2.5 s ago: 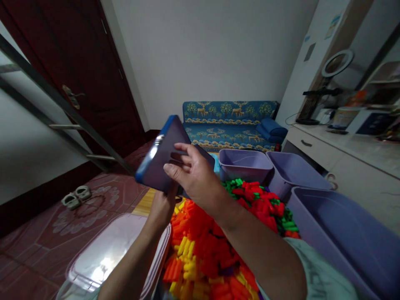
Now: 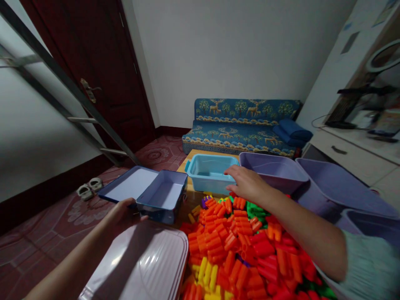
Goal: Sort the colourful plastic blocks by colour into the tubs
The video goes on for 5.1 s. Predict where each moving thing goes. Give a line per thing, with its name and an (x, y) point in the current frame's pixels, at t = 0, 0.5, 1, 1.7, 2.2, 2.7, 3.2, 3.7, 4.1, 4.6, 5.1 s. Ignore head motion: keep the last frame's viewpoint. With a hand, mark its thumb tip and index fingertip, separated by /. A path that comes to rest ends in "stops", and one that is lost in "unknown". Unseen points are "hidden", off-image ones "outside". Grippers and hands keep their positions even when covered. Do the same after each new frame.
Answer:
dark blue hinged tin box: (153, 190) (158, 191) (171, 186) (176, 193) (176, 192) (176, 191) (175, 191) (176, 193) stops
left hand: (139, 204)/(141, 200) (144, 205)/(146, 201) (159, 201)/(161, 198) (165, 200)/(164, 205) (158, 202)/(157, 201) (155, 197)/(153, 196) (158, 202)/(155, 201) (160, 208)/(159, 207) (157, 209)/(158, 213) (209, 296)/(214, 264) (266, 231)/(266, 213)
right hand: (228, 186)/(225, 175) (220, 175)/(217, 176) (221, 176)/(216, 176) (221, 179)/(216, 179) (206, 186)/(202, 182) (183, 248)/(173, 240) (177, 258)/(178, 236) (184, 252)/(188, 244) (193, 267)/(195, 256) (252, 277)/(240, 246) (281, 197)/(275, 185)

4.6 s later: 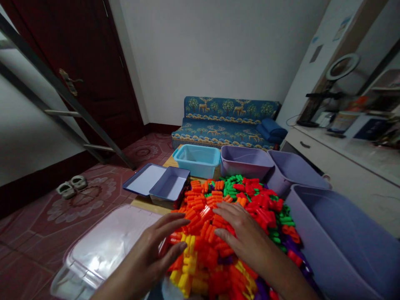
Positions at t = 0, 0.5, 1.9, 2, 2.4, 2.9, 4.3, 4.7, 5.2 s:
left hand: (183, 241)/(189, 222) (229, 198)/(231, 186) (204, 167)/(203, 170) (204, 167)/(203, 170) (204, 168)/(203, 170) (212, 171)/(210, 166) (213, 170)/(214, 166) (228, 178)/(230, 171) outside
right hand: (217, 231)/(211, 212) (244, 175)/(241, 167) (233, 170)/(234, 166) (232, 170)/(233, 166) (233, 171)/(233, 167) (235, 170)/(234, 167) (269, 177)/(272, 176) (265, 167)/(270, 161) (308, 206)/(303, 195)

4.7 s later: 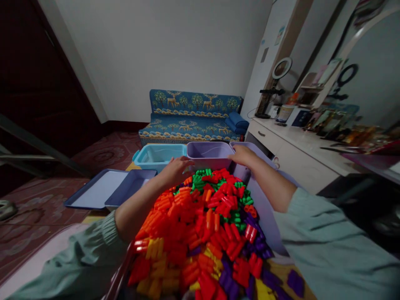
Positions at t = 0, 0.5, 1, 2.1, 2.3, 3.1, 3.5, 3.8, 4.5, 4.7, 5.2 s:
purple plastic tub: (269, 208) (269, 208) (269, 208) (269, 208) (269, 208) (269, 208) (296, 219) (302, 225) (304, 228) stops
handful of purple blocks: (275, 283) (275, 283) (290, 296) (263, 254) (252, 237) (206, 200) stops
left hand: (193, 173)/(196, 165) outside/(269, 284) (280, 292)/(284, 288) (262, 273)/(260, 269) (251, 248)/(252, 248) (202, 233)/(203, 209) (202, 233)/(203, 209) (202, 233)/(203, 209) (201, 233)/(203, 210) (201, 233)/(203, 210) (214, 227)/(217, 204)
right hand: (227, 157)/(232, 151) (256, 187)/(253, 177) (306, 234)/(300, 232) (269, 279)/(260, 264) (247, 253)/(245, 250) (287, 243)/(290, 224) (303, 261)/(304, 269) (310, 269)/(308, 273) (314, 278)/(312, 280) (311, 281)/(306, 272) (305, 256)/(296, 242)

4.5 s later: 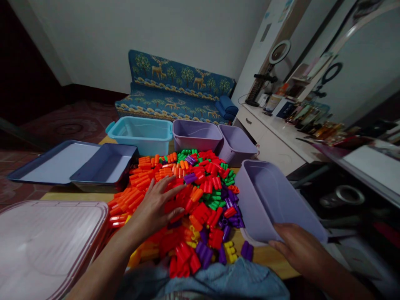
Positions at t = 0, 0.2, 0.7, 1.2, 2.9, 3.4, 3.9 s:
purple plastic tub: (274, 202) (274, 201) (275, 201) (284, 196) hidden hidden (294, 195)
green plastic block: hidden hidden hidden (235, 171) hidden (231, 167) (205, 162)
left hand: (182, 208)/(186, 187) (182, 207)/(186, 187) (197, 201)/(202, 180) (231, 177)/(239, 169) (230, 177)/(238, 178) (228, 169)/(233, 175) (212, 166)/(218, 164)
right hand: (275, 239)/(272, 240) (272, 241)/(269, 235) (271, 223)/(266, 213) (278, 224)/(270, 219) unknown

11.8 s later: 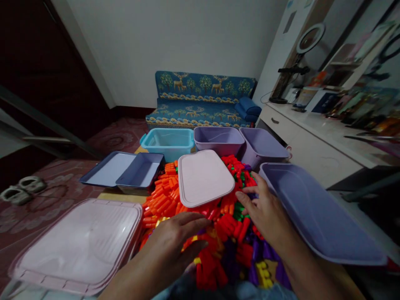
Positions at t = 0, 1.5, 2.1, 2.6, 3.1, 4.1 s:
pale pink plastic lid: (204, 177) hidden (71, 244) stops
right hand: (239, 193)/(251, 174) (201, 228)/(198, 222) (222, 222)/(218, 218) (230, 233)/(226, 227) (232, 237)/(226, 232) (233, 236)/(226, 232)

